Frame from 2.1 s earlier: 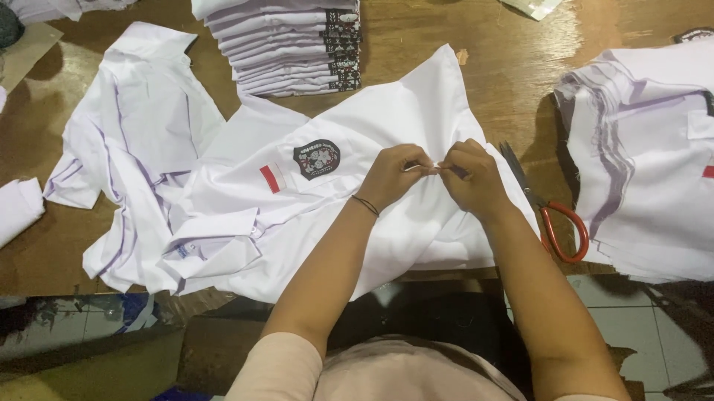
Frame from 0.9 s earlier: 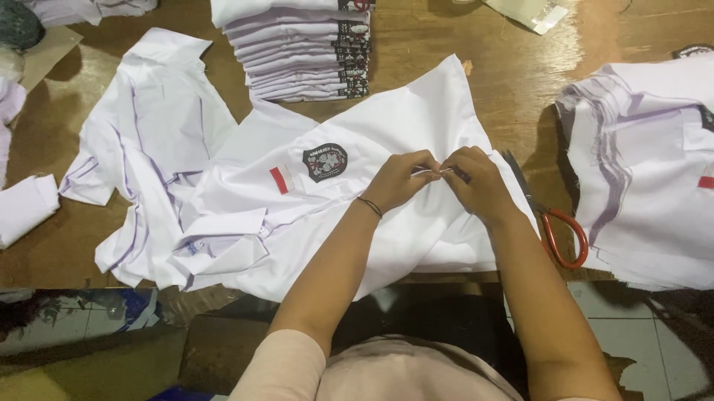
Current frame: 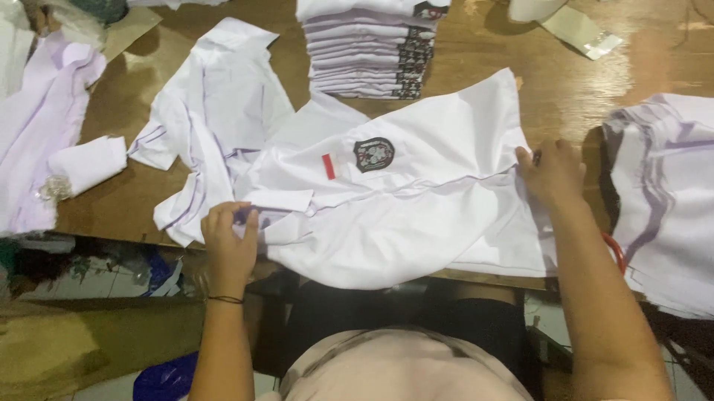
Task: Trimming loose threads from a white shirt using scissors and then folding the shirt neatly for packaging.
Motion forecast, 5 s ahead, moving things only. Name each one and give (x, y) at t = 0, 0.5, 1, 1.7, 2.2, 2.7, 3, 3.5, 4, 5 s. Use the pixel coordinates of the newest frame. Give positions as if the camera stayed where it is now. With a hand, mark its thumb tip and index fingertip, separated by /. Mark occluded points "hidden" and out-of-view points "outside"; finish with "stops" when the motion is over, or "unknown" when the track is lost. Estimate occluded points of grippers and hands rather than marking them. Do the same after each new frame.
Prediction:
red-handled scissors: (610, 245) (610, 245) (610, 245) (610, 245) (610, 245) (610, 245) (610, 245) (610, 245) (610, 245) (578, 228)
left hand: (256, 213)/(247, 213) (286, 227)/(275, 224) (268, 201)/(273, 222) (250, 203)/(235, 230) (260, 190)/(256, 221) (263, 195)/(251, 227) (267, 197)/(257, 225) (260, 193)/(254, 224) (261, 197)/(246, 213) (316, 211)/(306, 193)
right hand: (519, 149)/(539, 158) (526, 143)/(535, 151) (530, 141)/(541, 145) (527, 163)/(546, 146) (518, 150)/(534, 164) (517, 147)/(535, 164) (513, 155)/(535, 151) (533, 155)/(526, 153) (452, 157)/(453, 141) (571, 240)/(586, 235)

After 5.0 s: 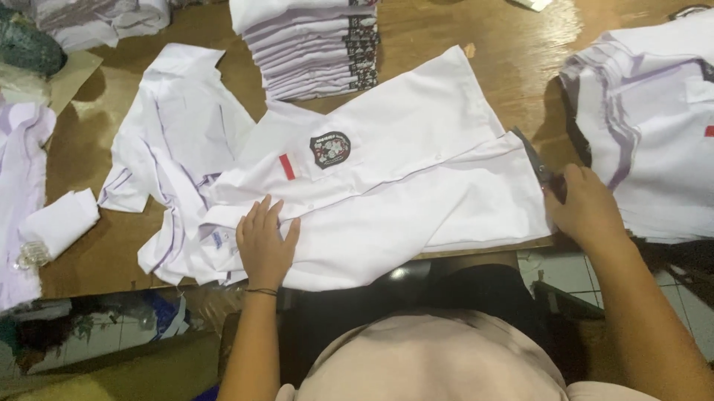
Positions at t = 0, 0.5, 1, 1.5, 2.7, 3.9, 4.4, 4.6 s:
red-handled scissors: (549, 180) (552, 164) (521, 74) (515, 67) stops
left hand: (295, 220)/(282, 205) (296, 220)/(285, 206) (296, 221)/(286, 210) (293, 221)/(285, 211) (287, 220)/(283, 211) (271, 222)/(281, 214) stops
right hand: (548, 193)/(562, 185) (553, 182)/(571, 172) (522, 83)/(541, 76) (516, 82)/(535, 75) (497, 121)/(504, 125) (440, 166)/(443, 162) stops

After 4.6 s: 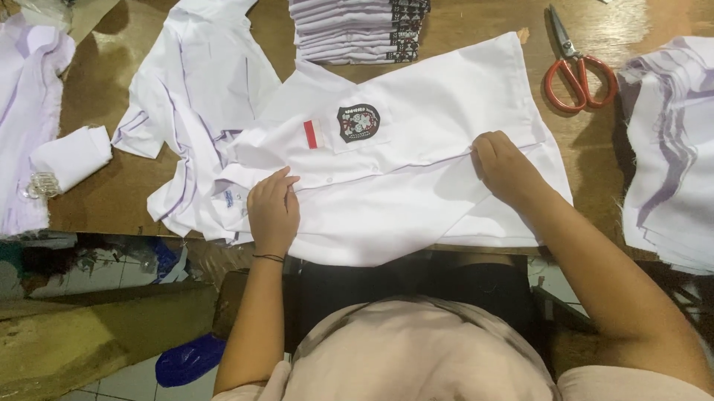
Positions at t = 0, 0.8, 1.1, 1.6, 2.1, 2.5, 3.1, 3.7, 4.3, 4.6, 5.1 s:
white uniform shirt with crest and red flag patch: (384, 164) (384, 164) (384, 164) (388, 165) (394, 165) stops
left hand: (288, 188)/(298, 181) (288, 188)/(298, 182) (287, 188)/(295, 184) (265, 189)/(254, 200) (263, 195)/(261, 209) (262, 191)/(259, 210) (257, 192)/(259, 214) (275, 208)/(279, 200) (269, 198)/(272, 203) (264, 196)/(270, 196) (215, 218)/(229, 228)
right hand: (476, 158)/(477, 155) (483, 154)/(486, 142) (523, 138)/(520, 137) (537, 125)/(548, 140) (542, 130)/(552, 141) (543, 131)/(553, 143) (543, 130)/(553, 144) (542, 129)/(553, 148) (558, 115)/(565, 131) (571, 99)/(568, 68) (549, 118)/(560, 120)

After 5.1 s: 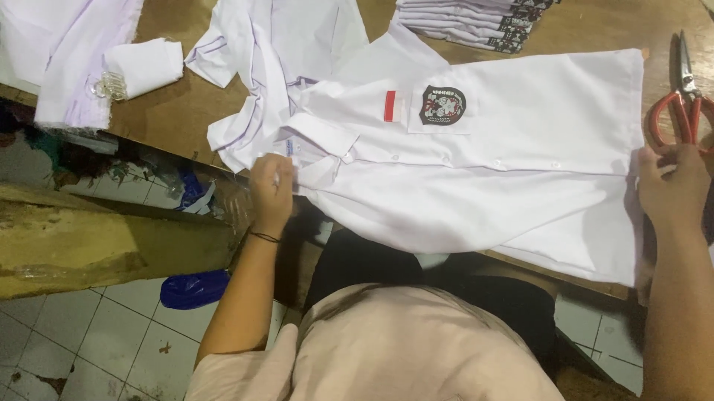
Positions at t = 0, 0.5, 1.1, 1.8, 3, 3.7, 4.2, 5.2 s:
white uniform shirt with crest and red flag patch: (461, 162) (459, 164) (468, 170) (481, 171) (480, 173) (477, 170) (481, 172) (485, 171)
left hand: (283, 162)/(292, 176) (282, 163)/(291, 155) (314, 187)/(311, 167) (336, 180)/(326, 184) (341, 165)/(342, 156) (332, 199)/(327, 172) (332, 196)/(323, 178) (329, 190)/(317, 185)
right hand: (648, 149)/(659, 155) (650, 155)/(648, 168) (658, 181)/(672, 188) (361, 127)/(354, 116) (384, 93)/(398, 97) (365, 105)/(405, 114) (356, 120)/(396, 124) (354, 115)/(393, 119)

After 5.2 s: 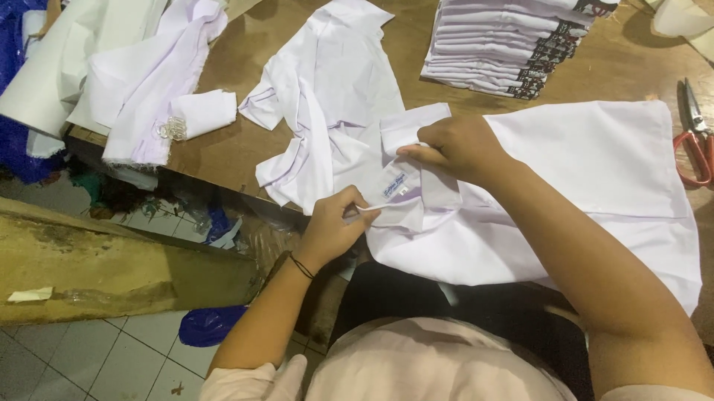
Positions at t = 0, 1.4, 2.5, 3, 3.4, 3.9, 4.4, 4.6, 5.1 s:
white uniform shirt with crest and red flag patch: (524, 197) (510, 205) (531, 216) (562, 218) (589, 178) (549, 188) (552, 188) (536, 189) (533, 189)
left hand: (376, 215)/(364, 212) (386, 272)/(378, 252) (356, 219)/(379, 218) (265, 137)/(275, 112) (370, 42)/(371, 44) (397, 215)/(388, 188) (386, 208)/(394, 191) (366, 205)/(382, 198) (366, 210)/(379, 205)
right hand: (403, 149)/(436, 152) (660, 273)/(699, 262) outside unknown

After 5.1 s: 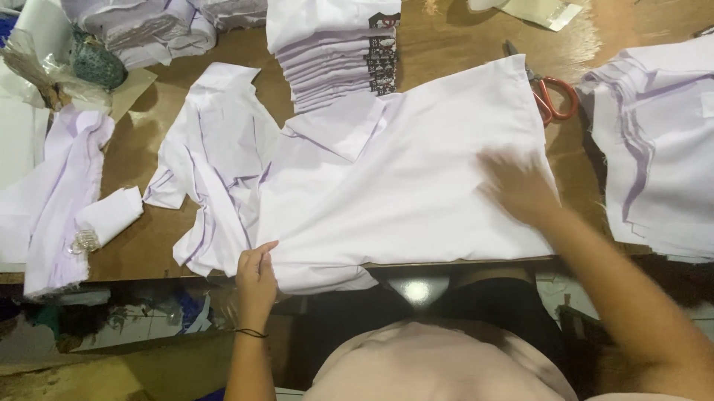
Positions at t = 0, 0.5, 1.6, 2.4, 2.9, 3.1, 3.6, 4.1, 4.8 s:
left hand: (263, 254)/(277, 244) (263, 257)/(276, 245) (270, 257)/(282, 245) (269, 259)/(279, 247) (268, 261)/(280, 248) (267, 261)/(278, 249) (278, 279)/(262, 263) (317, 317)/(318, 298) (282, 288)/(310, 273)
right hand: (483, 191)/(483, 159) (508, 161)/(509, 134) (581, 150)/(580, 139) (535, 136)/(535, 129) (540, 131)/(543, 129) (552, 128)/(554, 131) (528, 127)/(526, 127) (511, 225)/(518, 198) (547, 246)/(547, 218)

